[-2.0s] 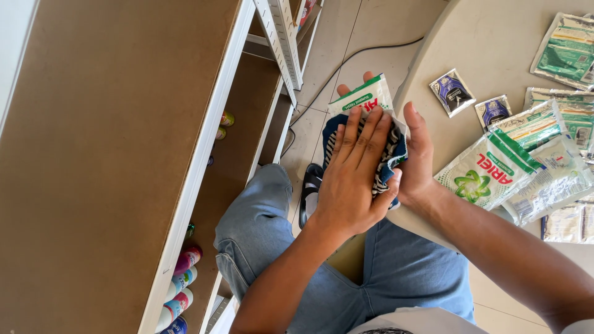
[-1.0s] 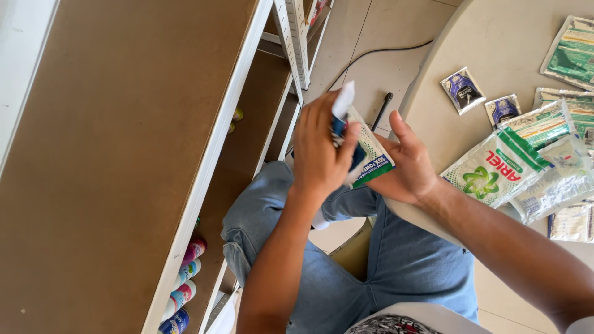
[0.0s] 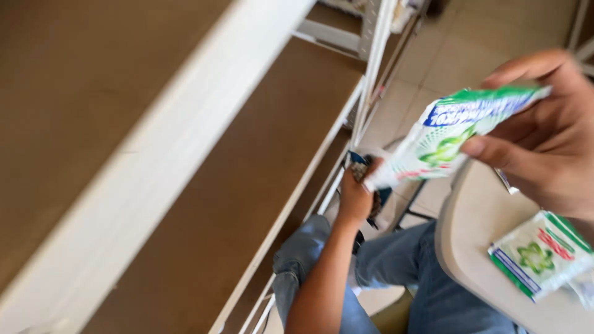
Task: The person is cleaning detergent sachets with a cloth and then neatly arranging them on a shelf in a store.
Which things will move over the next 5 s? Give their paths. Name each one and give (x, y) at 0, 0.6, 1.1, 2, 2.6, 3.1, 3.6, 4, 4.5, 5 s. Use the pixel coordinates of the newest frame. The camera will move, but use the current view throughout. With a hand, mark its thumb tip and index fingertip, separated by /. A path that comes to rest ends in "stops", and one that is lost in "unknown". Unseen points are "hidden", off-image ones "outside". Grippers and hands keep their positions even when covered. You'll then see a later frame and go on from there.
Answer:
navy and white striped cloth: (368, 181) (373, 204) (380, 204) (387, 198) (379, 208) (388, 206) (409, 221) (397, 211) (384, 200) (385, 166)
white and green Ariel sachet: (450, 137) outside outside outside outside outside hidden hidden hidden hidden
white and green Ariel sachet: (541, 253) (541, 253) (541, 253) (541, 253) (541, 253) (541, 253) (541, 253) (546, 238) outside (446, 170)
left hand: (379, 166)/(380, 164) (379, 179)/(383, 183) (387, 185)/(390, 188) (394, 192)/(394, 190) (390, 190)/(388, 190) (406, 191)/(396, 193) (435, 207)/(416, 202) (426, 198)/(408, 183) (412, 188)/(395, 176) (379, 156)/(386, 162)
right hand: (469, 142)/(485, 82) outside outside outside outside (448, 26)/outside outside outside outside (496, 153)/(460, 150)

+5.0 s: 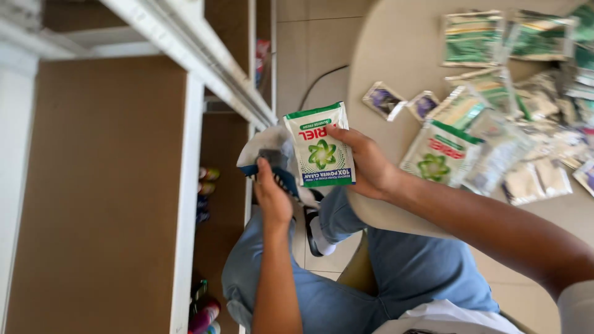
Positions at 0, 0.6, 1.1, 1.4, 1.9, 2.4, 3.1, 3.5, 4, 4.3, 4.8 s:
navy and white striped cloth: (274, 165) (264, 167) (290, 160) (282, 157) (286, 160) (283, 166) (273, 160) (275, 160) stops
white and green Ariel sachet: (320, 147) (306, 149) (316, 125) (316, 128) (313, 129) (314, 129) (311, 136) (313, 138) (311, 136) stops
left hand: (260, 163)/(276, 159) (272, 158)/(253, 136) (323, 165)/(303, 134) (314, 159)/(290, 128) (312, 161)/(290, 133) (311, 163)/(295, 135) (303, 158)/(285, 131) (307, 159)/(287, 130) (307, 161)/(289, 131) stops
right hand: (329, 129)/(306, 136) (304, 142)/(281, 147) (321, 124)/(286, 122) (332, 138)/(306, 137) (326, 133)/(300, 137) (324, 133)/(306, 140) (320, 134)/(299, 142) (321, 139)/(311, 147) (311, 133)/(286, 136) (313, 124)/(282, 136) (317, 107)/(274, 129)

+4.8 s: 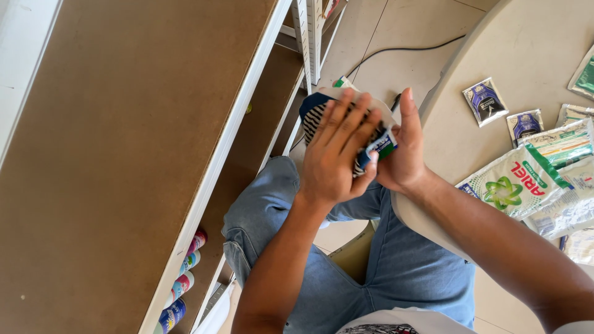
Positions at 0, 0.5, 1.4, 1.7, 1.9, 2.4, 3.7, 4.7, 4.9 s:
navy and white striped cloth: (342, 128) (353, 133) (345, 131) (346, 132) (357, 138) (356, 141) (340, 133) (351, 145) (349, 144)
white and green Ariel sachet: (359, 119) (357, 115) (356, 116) (359, 113) (355, 115) (364, 111) (367, 111) (373, 106) (373, 107)
left hand: (371, 147)/(372, 107) (380, 154)/(384, 112) (379, 154)/(382, 113) (376, 160)/(386, 124) (387, 169)/(399, 129) (383, 169)/(398, 137) (373, 156)/(379, 130) (376, 172)/(380, 151) (376, 171)/(377, 153)
right hand: (412, 91)/(342, 96) (421, 84)/(336, 95) (422, 88)/(339, 100) (427, 84)/(337, 98) (426, 92)/(344, 106) (437, 83)/(341, 95) (440, 82)/(348, 87) (453, 81)/(353, 82) (453, 82)/(353, 84)

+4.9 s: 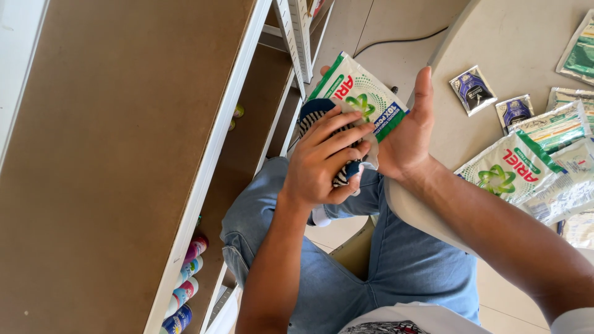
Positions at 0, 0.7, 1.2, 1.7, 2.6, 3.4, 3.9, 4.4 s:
navy and white striped cloth: (336, 141) (344, 125) (354, 141) (350, 139) (308, 115) (326, 100) (296, 98) (313, 108)
white and green Ariel sachet: (358, 102) (344, 101) (358, 97) (360, 98) (340, 138) (359, 136) (347, 122) (336, 75)
left hand: (364, 167)/(365, 149) (379, 155)/(382, 107) (378, 161)/(386, 123) (375, 154)/(379, 113) (312, 100)/(304, 80) (358, 75)/(340, 54) (304, 77)/(315, 85) (332, 96)/(316, 90)
right hand: (436, 72)/(337, 80) (422, 77)/(335, 93) (436, 67)/(341, 77) (428, 75)/(348, 82) (354, 113)/(313, 109) (379, 97)/(331, 98) (378, 113)/(332, 101) (396, 80)/(358, 70)

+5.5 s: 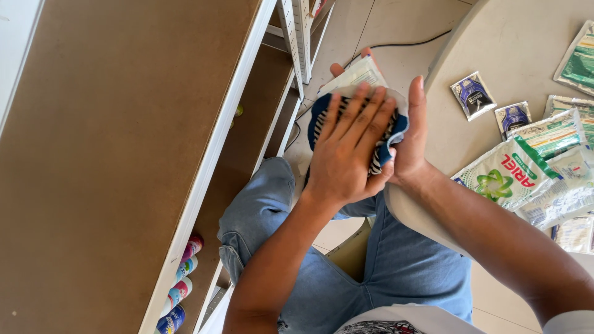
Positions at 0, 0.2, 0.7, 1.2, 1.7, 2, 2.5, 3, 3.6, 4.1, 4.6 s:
navy and white striped cloth: (358, 126) (340, 115) (332, 112) (344, 120) (357, 132) (357, 132) (352, 136) (344, 138) (360, 127) (346, 136) (327, 123)
white and green Ariel sachet: (357, 93) (366, 120) (366, 124) (362, 105) (360, 97) (358, 97) (370, 101) (373, 101) (377, 99) (378, 101) (375, 107)
left hand: (392, 150)/(388, 100) (377, 132)/(363, 81) (370, 130)/(355, 77) (376, 148)/(381, 100) (383, 165)/(396, 127) (385, 172)/(395, 130) (384, 176)/(389, 149) (370, 181)/(368, 153) (369, 163)/(371, 131) (364, 181)/(363, 144) (348, 150)/(344, 124)
right hand: (425, 79)/(361, 55) (414, 87)/(350, 65) (410, 89)/(343, 84) (423, 78)/(346, 62) (429, 79)/(344, 67) (427, 77)/(344, 67) (437, 77)/(353, 61) (451, 74)/(368, 52) (447, 73)/(364, 60) (451, 72)/(369, 55) (445, 73)/(363, 59)

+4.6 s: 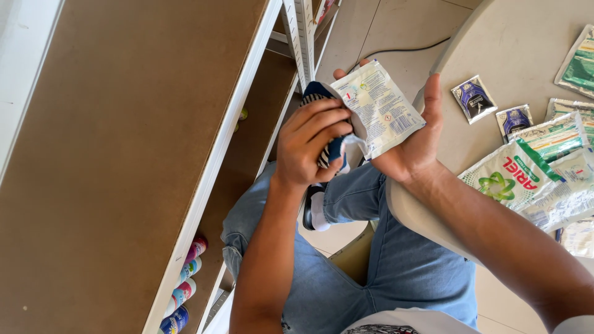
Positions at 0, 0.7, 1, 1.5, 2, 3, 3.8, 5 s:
navy and white striped cloth: (329, 125) (362, 124) (342, 115) (346, 120) (342, 120) (337, 113) (337, 119) (349, 116)
white and green Ariel sachet: (377, 109) (370, 89) (376, 126) (372, 110) (370, 114) (374, 135) (375, 137) hidden
left hand: (350, 151)/(346, 126) (388, 156)/(391, 107) (380, 140)/(372, 86) (376, 141)/(368, 94) (377, 142)/(369, 93) (375, 135)/(366, 82) (375, 133)/(361, 77) (381, 133)/(356, 81)
right hand: (445, 76)/(366, 63) (435, 78)/(361, 64) (418, 86)/(345, 84) (427, 83)/(357, 62) (416, 84)/(348, 71) (412, 94)/(342, 90) (412, 93)/(334, 99) (407, 108)/(347, 101)

